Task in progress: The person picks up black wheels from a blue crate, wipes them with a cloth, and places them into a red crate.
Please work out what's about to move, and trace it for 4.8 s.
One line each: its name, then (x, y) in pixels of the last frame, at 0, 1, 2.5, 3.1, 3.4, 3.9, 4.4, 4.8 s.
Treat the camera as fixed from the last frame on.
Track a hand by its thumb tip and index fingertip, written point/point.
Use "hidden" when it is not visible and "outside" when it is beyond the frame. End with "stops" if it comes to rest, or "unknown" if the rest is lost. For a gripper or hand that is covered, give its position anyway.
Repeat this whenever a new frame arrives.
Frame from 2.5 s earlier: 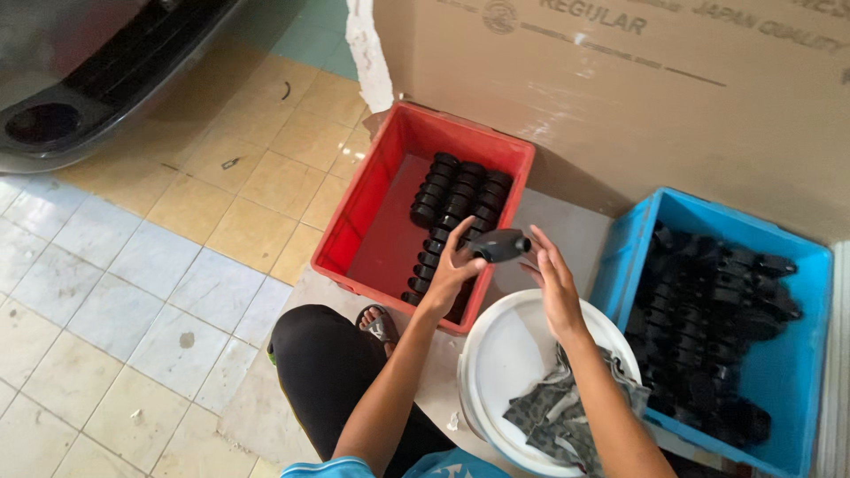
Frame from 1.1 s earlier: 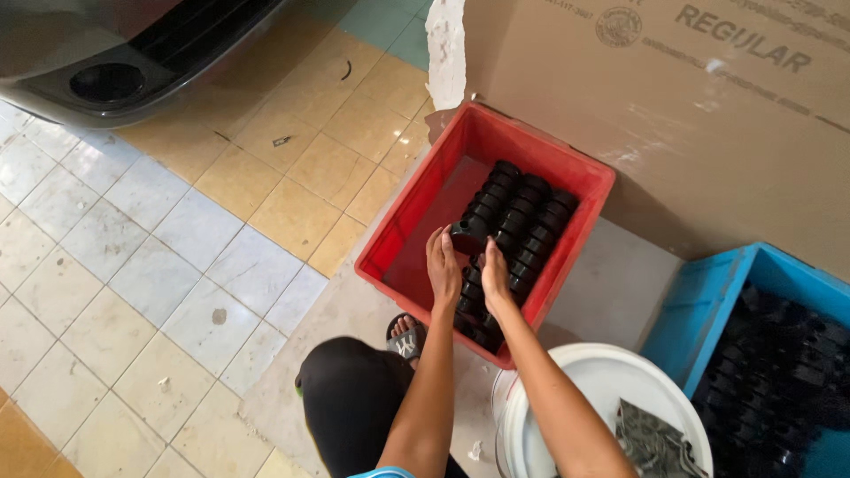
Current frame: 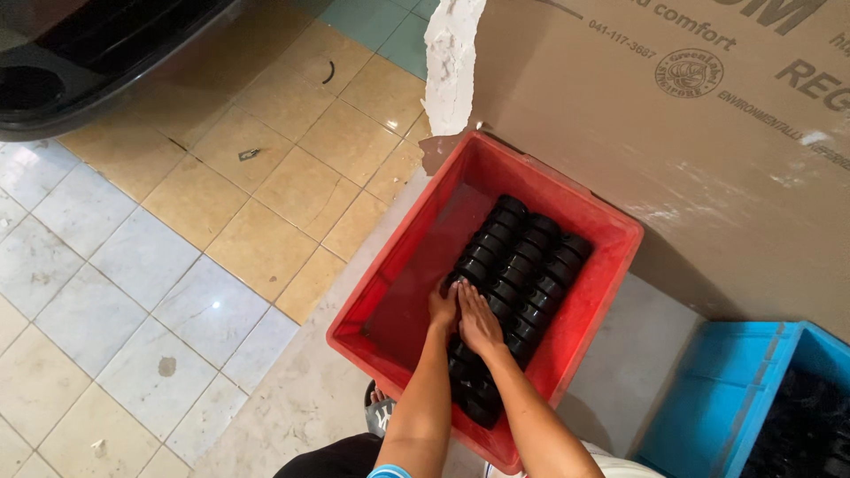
black round plastic wheel: (452, 284) (454, 292) (461, 273) (459, 274) (466, 274) stops
left hand: (457, 280)/(447, 272) (473, 298)/(446, 279) (468, 283)/(446, 265) (475, 285)/(444, 262) (480, 290)/(450, 259) (488, 300)/(460, 261) (485, 295)/(453, 261) (483, 288)/(454, 262)
right hand: (463, 319)/(458, 285) (478, 303)/(466, 274) (493, 266)/(488, 268) (505, 267)/(500, 262) (500, 269)/(501, 262) (480, 285)/(489, 271) (476, 288)/(488, 271) (474, 296)/(480, 267)

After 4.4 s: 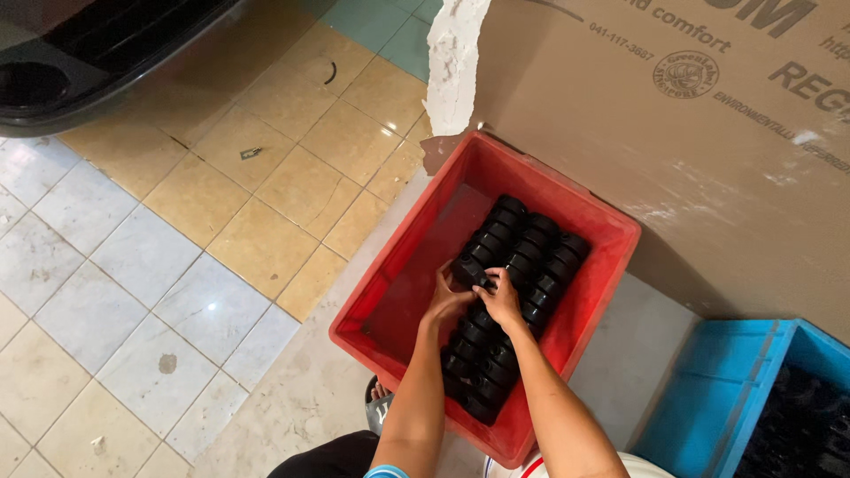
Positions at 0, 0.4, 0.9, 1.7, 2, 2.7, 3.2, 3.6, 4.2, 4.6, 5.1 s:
left hand: (483, 294)/(452, 260) (481, 287)/(452, 261) (453, 258)/(447, 264) (451, 260)/(445, 270) (446, 264)/(442, 271) (467, 277)/(454, 274) (461, 262)/(449, 262) (471, 281)/(457, 259) (490, 281)/(470, 250) (486, 255)/(461, 250) (486, 254)/(462, 256)
right hand: (474, 288)/(486, 271) (472, 295)/(478, 267) (466, 291)/(473, 273) (478, 298)/(476, 271) (467, 312)/(457, 283) (476, 312)/(466, 280) (479, 314)/(477, 278) (472, 302)/(472, 280) (487, 307)/(489, 276) (488, 308)/(492, 274) (490, 307)/(498, 275)

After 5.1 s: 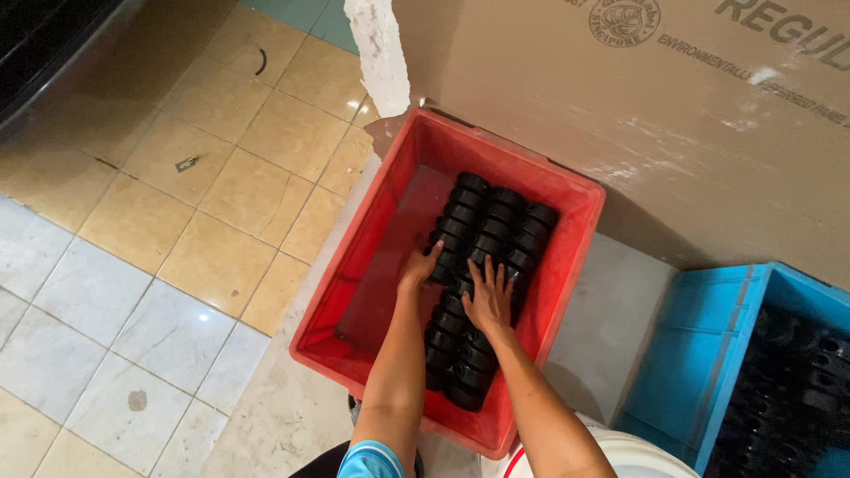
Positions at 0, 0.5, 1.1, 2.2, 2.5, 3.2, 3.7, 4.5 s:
left hand: (453, 242)/(430, 245) (440, 235)/(420, 248) (445, 257)/(421, 245) (445, 247)/(423, 241) (437, 238)/(418, 245) (413, 225)/(415, 230) (425, 223)/(419, 229) (405, 228)/(403, 235)
right hand: (466, 294)/(470, 260) (474, 289)/(480, 256) (472, 289)/(479, 255) (448, 288)/(441, 264) (447, 290)/(443, 265) (454, 275)/(459, 246) (471, 266)/(477, 241) (477, 274)/(482, 242)

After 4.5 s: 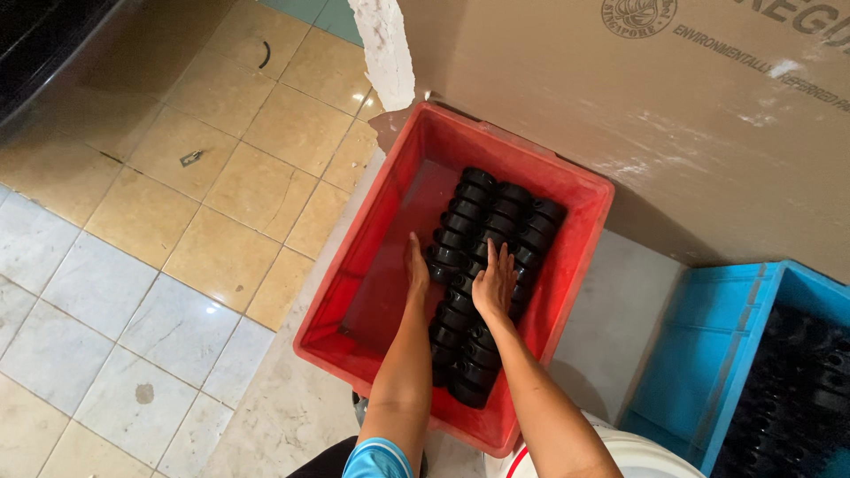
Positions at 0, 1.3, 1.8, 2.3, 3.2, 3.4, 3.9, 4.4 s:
left hand: (413, 225)/(410, 232) (722, 390)/(766, 372) (779, 459)/(827, 441) outside outside outside outside outside
right hand: (485, 272)/(491, 240) (824, 457)/outside outside outside outside outside (847, 393)/outside outside

